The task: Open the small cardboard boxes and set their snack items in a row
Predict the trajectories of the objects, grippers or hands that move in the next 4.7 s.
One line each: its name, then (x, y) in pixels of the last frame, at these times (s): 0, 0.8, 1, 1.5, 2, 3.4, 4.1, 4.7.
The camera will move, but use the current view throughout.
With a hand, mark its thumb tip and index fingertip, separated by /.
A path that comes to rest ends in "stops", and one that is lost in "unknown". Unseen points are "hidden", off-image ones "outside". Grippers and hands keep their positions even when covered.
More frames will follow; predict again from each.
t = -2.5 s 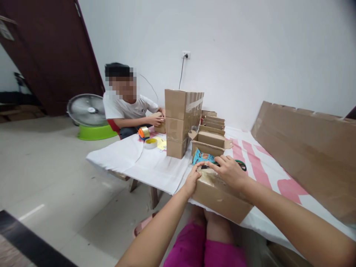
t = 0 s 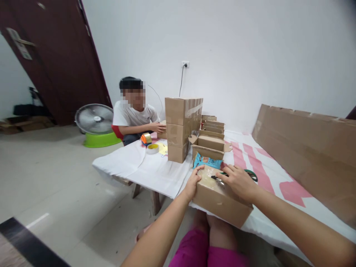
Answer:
green utility knife: (236, 177) (238, 177) (238, 177) (236, 179) (248, 181) (275, 218) hidden hidden
right hand: (225, 177)/(217, 175) (227, 179)/(219, 177) (227, 180)/(220, 177) (228, 182)/(222, 179) (235, 182)/(227, 176) (274, 215)/(265, 208) (222, 178)/(222, 181) (225, 176)/(220, 171)

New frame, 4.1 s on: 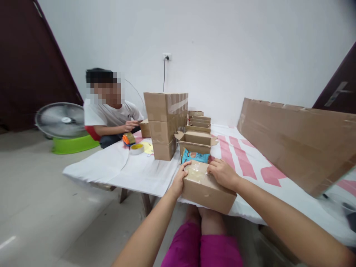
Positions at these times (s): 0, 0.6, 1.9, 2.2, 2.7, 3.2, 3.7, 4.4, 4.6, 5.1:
small cardboard box: (208, 188) (208, 187) (207, 190) (207, 190) (210, 189) (209, 188) (212, 192) (212, 200) stops
left hand: (188, 172)/(190, 163) (187, 171)/(190, 163) (188, 172)/(192, 163) (188, 172)/(191, 163) (188, 172)/(191, 163) (186, 171)/(187, 165) (188, 185)/(188, 182) (190, 198)/(188, 199) (190, 202)/(188, 204) (190, 207)/(188, 208)
right hand: (208, 170)/(208, 174) (211, 168)/(206, 164) (213, 188)/(214, 189) (222, 185)/(225, 190) (231, 264)/(236, 264) unknown

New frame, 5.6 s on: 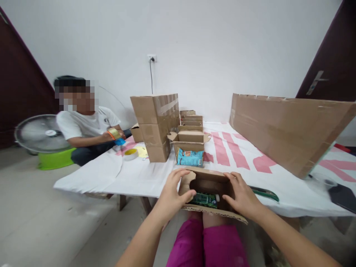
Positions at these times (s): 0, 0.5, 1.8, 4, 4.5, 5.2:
small cardboard box: hidden hidden (190, 219) hidden (176, 170) (189, 166)
green and white carton with cap: (204, 200) (204, 200) (204, 200) (276, 194) (241, 188) (237, 182)
left hand: (185, 188)/(182, 175) (184, 207)/(192, 182) unknown
right hand: (226, 193)/(224, 174) (228, 196)/(224, 176) (234, 216)/(228, 198) (261, 216)/(260, 191) (239, 191)/(246, 189) (237, 185)/(242, 178)

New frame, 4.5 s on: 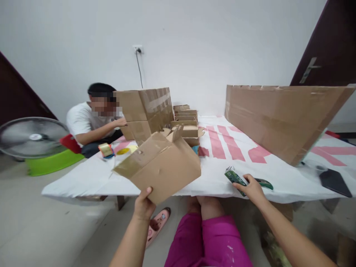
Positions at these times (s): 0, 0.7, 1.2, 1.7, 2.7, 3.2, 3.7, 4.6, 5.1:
small cardboard box: (164, 167) (183, 163) (182, 164) (182, 165) (183, 159) (182, 158) (182, 152) stops
green and white carton with cap: (236, 180) (233, 174) (233, 174) (233, 174) (232, 174) (233, 175) (233, 176) (199, 160) (197, 170)
left hand: (151, 186)/(150, 176) (172, 178)/(166, 164) (169, 176)/(164, 166) (170, 176)/(161, 167) (191, 180)/(190, 172) (193, 182)/(193, 176) (194, 182)/(194, 176) (199, 171)/(184, 149) (196, 181)/(186, 164)
right hand: (234, 182)/(241, 180) (233, 176)/(237, 169) (233, 176)/(238, 169) (233, 176)/(238, 169) (233, 177)/(238, 169) (233, 177)/(238, 170) (233, 177)/(236, 171) (212, 164)/(216, 150) (209, 174)/(212, 162)

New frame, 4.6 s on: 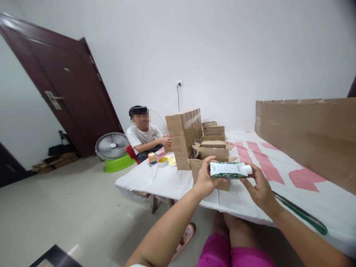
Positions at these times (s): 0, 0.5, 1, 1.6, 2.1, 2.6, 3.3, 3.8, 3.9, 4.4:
green and white carton with cap: (229, 171) (227, 181) (213, 190) (212, 190) (210, 187) (214, 187) (213, 181) (213, 180) (213, 181) (211, 177)
left hand: (229, 181)/(216, 160) (226, 192)/(216, 175) (208, 197)/(206, 183) (207, 197)/(204, 182) (203, 192)/(201, 179) (209, 192)/(213, 180) (212, 185)/(213, 175) (211, 184)/(213, 179) (211, 184)/(214, 179) (210, 180)/(212, 176)
right hand: (242, 177)/(245, 164) (239, 188)/(242, 176) (222, 193)/(223, 187) (222, 194)/(223, 187) (224, 195)/(222, 183) (222, 198)/(221, 182) (223, 197)/(221, 187) (223, 197)/(220, 192) stops

